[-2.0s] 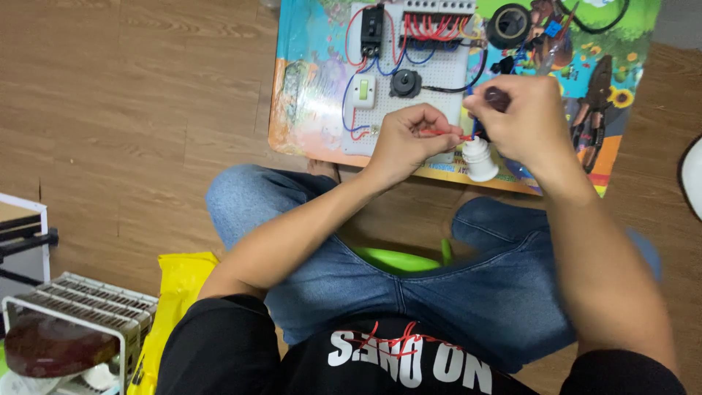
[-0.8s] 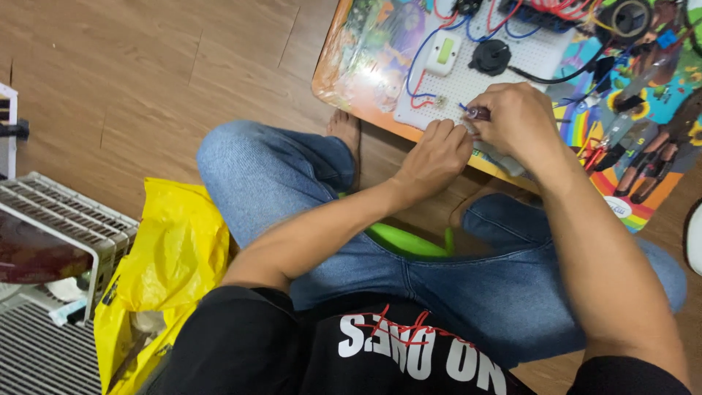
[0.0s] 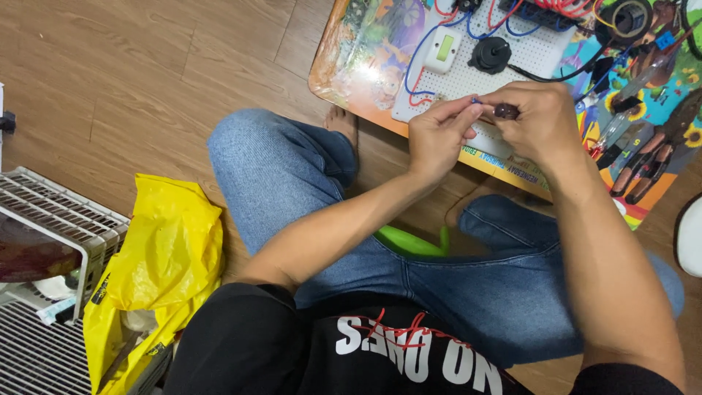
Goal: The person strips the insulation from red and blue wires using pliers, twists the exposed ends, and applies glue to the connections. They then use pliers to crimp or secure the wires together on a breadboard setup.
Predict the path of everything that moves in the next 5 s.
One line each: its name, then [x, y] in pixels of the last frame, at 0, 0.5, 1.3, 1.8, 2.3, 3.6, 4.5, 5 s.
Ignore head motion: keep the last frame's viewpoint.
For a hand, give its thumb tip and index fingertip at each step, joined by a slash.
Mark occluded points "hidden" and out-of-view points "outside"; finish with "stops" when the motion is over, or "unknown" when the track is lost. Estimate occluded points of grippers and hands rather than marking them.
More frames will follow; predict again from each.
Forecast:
screwdriver with translucent purple handle: [506, 112] [520, 118] [517, 121] [561, 117] [617, 129] [597, 131] [579, 115] [562, 116]
white lamp socket with red and blue wires: [483, 137] [485, 137] [485, 141] [507, 147] hidden hidden hidden hidden
pliers with orange and black handles: [656, 149] [656, 149] [656, 149] [656, 149] [656, 149] [656, 149] [656, 149] [670, 131]
left hand: [477, 109]/[475, 98] [481, 102]/[476, 99] [484, 104]/[479, 96] [517, 90]/[514, 79] [552, 115]/[547, 126] [545, 122]/[535, 128] [546, 115]/[541, 120] [545, 111]/[545, 117]
right hand: [483, 102]/[479, 101] [492, 104]/[485, 101] [492, 102]/[485, 101] [518, 93]/[516, 93] [583, 107]/[571, 106] [562, 126]/[574, 138] [552, 94]/[577, 101] [618, 154]/[642, 168]

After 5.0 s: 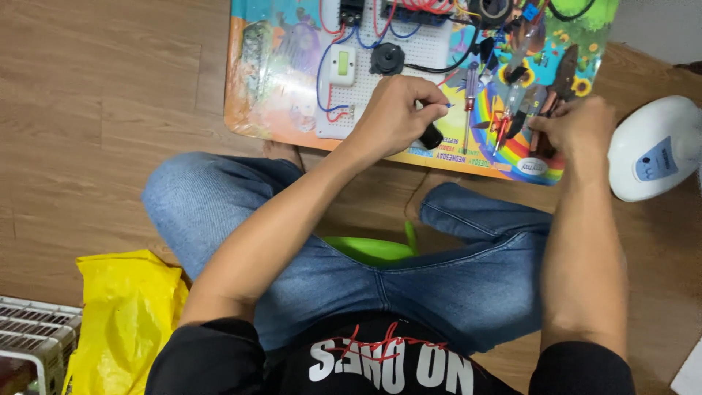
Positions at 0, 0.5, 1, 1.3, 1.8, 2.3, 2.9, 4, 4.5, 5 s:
white lamp socket with red and blue wires: hidden hidden [402, 146] [402, 146] [399, 145] [394, 146] [375, 102] hidden [382, 94] [374, 111]
black lamp socket with red and blue wires: [429, 134] [425, 137] [425, 139] [426, 139] [425, 140] [421, 145] hidden [415, 147] hidden hidden
pliers with orange and black handles: [557, 93] [589, 84] [506, 112] [497, 115] [497, 117] [493, 118] [506, 128] [496, 122] [518, 132] [518, 119]
left hand: [446, 105]/[448, 110] [449, 101]/[448, 112] [447, 109]/[445, 123] [446, 110]/[445, 121] [446, 112]/[443, 124] [446, 112]/[444, 124] [452, 104]/[458, 112] [453, 102]/[449, 120] [455, 110]/[459, 121] [462, 106]/[461, 116]
right hand: [527, 121]/[549, 129] [603, 125]/[614, 123] [572, 80]/[575, 83] [566, 73]/[572, 100] [561, 77]/[567, 102] [558, 84]/[560, 105] [571, 146]/[546, 163] [572, 99]/[569, 125] [568, 150]/[562, 156] [601, 106]/[591, 109]

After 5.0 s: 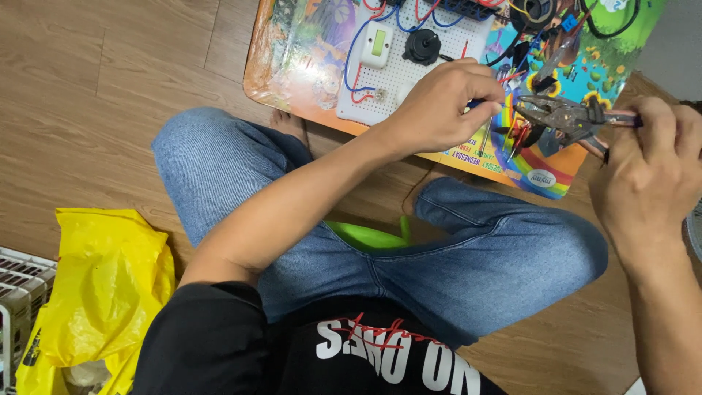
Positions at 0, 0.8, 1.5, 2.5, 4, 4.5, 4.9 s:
white lamp socket with red and blue wires: [406, 94] [412, 88] [418, 82] [409, 96] hidden hidden hidden
black lamp socket with red and blue wires: hidden [444, 149] hidden hidden hidden [485, 132] [487, 126]
pliers with orange and black handles: [581, 118] [573, 128] [553, 148] [578, 129] [576, 129] [617, 100] [608, 94]
left hand: [499, 102]/[495, 113] [494, 108]/[485, 123] [498, 120]/[494, 124] [501, 109]/[491, 120] [508, 107]/[504, 113] [507, 107]/[515, 94] [505, 103]/[510, 91]
right hand: [638, 122]/[625, 124] [630, 111]/[623, 134] [586, 187]/[575, 192] [637, 117]/[634, 144] [606, 173]/[574, 161] [597, 138]/[598, 134] [588, 122]/[593, 123]

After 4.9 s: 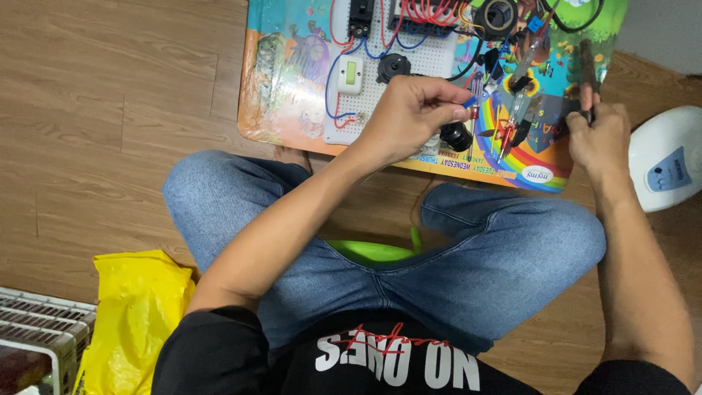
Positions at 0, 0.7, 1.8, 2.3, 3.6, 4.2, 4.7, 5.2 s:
white lamp socket with red and blue wires: hidden [429, 132] [425, 145] hidden [455, 139] [467, 134] [547, 99] [557, 54]
black lamp socket with red and blue wires: [455, 136] [456, 132] [451, 132] [472, 113] hidden hidden [450, 103] [446, 99]
pliers with orange and black handles: [589, 86] [575, 84] [566, 83] [562, 85] [632, 73] stops
left hand: [468, 113]/[470, 101] [462, 103]/[462, 93] [463, 105]/[466, 98] [463, 109]/[472, 108] [466, 117]/[472, 116] [459, 115]/[455, 121] [439, 62]/[440, 64] [429, 55]/[437, 55]
right hand: [575, 115]/[581, 115] [566, 108]/[572, 89] [559, 112]/[570, 101] [544, 119]/[566, 116] [475, 107]/[476, 105] [467, 115]/[468, 120] [566, 89]/[562, 94] [604, 24]/[600, 34]

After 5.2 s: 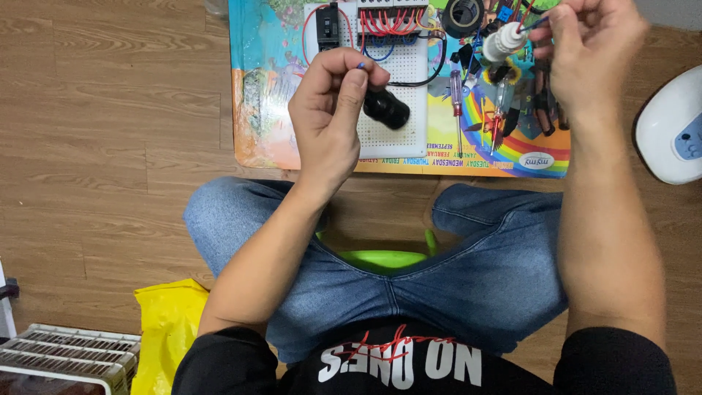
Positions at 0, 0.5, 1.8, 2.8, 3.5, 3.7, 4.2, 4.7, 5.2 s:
black lamp socket with red and blue wires: [385, 108] [380, 160] [380, 184] hidden hidden hidden hidden [373, 188] [371, 184]
pliers with orange and black handles: [545, 97] [545, 97] [544, 72] [448, 127] [459, 134] [597, 46] [559, 69] [557, 68] [552, 69]
left hand: [358, 71]/[368, 69] [388, 95]/[392, 92] [407, 119]/[420, 136] [414, 136]/[430, 126] [412, 139]/[435, 137] [403, 124]/[414, 127] [402, 127]/[406, 133] [395, 125]/[398, 128] [395, 112]/[398, 111]
right hand: [558, 2]/[557, 13] outside/[538, 8] [528, 100]/[554, 102] [472, 132]/[444, 107] [445, 120]/[453, 124] [567, 87]/[560, 77] [550, 92]/[557, 90] [543, 92]/[558, 79] [537, 95]/[562, 86]

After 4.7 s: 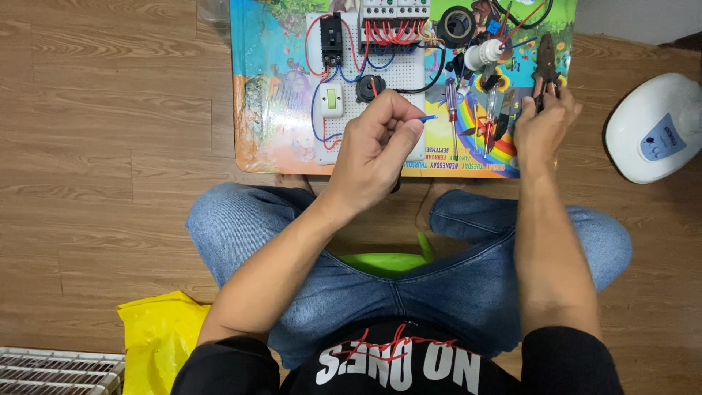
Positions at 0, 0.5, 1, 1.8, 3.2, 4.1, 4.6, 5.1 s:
black lamp socket with red and blue wires: [394, 185] [391, 182] [392, 185] hidden hidden [389, 136] stops
utility knife with black handle: [503, 118] [503, 118] [511, 106] [478, 138] [465, 160] [462, 163] [473, 172] [456, 164]
left hand: [416, 125]/[418, 128] [415, 113]/[417, 113] [422, 117]/[423, 114] [440, 130]/[447, 136] [445, 148]/[449, 155] [444, 156]/[453, 141] [451, 160]/[467, 145] [453, 159]/[456, 143]
right hand: [530, 99]/[542, 87] [524, 102]/[547, 93] [503, 120]/[505, 132] [475, 144]/[462, 104] [457, 157]/[456, 132] [462, 165]/[461, 143] [467, 175]/[462, 147] [457, 167]/[459, 148]

